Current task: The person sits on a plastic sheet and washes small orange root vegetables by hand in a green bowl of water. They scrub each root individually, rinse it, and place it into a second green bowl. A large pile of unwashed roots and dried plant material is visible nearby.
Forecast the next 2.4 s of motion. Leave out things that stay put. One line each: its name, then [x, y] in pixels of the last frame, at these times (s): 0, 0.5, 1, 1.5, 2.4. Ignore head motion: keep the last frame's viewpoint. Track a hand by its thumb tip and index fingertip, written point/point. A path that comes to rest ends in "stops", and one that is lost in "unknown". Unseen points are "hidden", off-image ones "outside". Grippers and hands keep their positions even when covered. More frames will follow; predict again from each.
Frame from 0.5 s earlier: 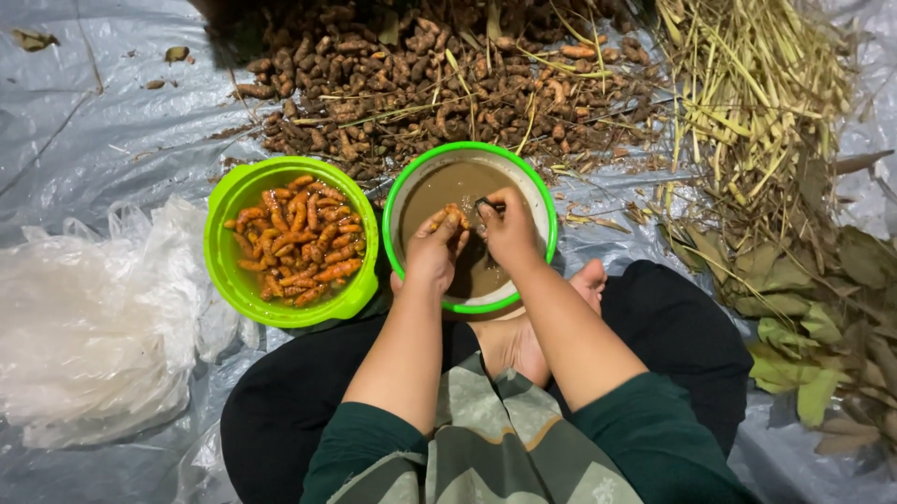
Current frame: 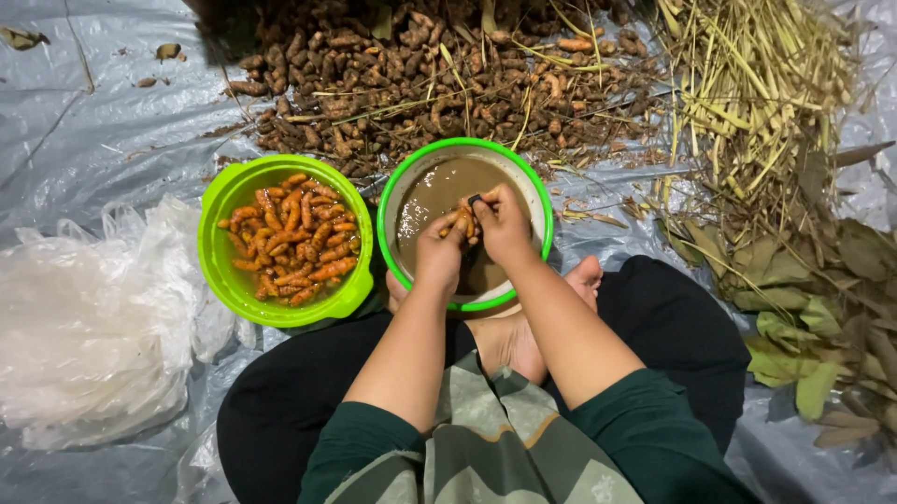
small orange root: [464, 218] [453, 229] [368, 212] hidden hidden
left hand: [461, 219]/[459, 211] [461, 227]/[465, 211] [358, 219]/[363, 192] [444, 244]/[445, 235] [432, 217]/[447, 211]
right hand: [483, 200]/[486, 197] [454, 216]/[460, 211] [475, 195]/[480, 191] [474, 226]/[469, 222] [453, 222]/[429, 204]

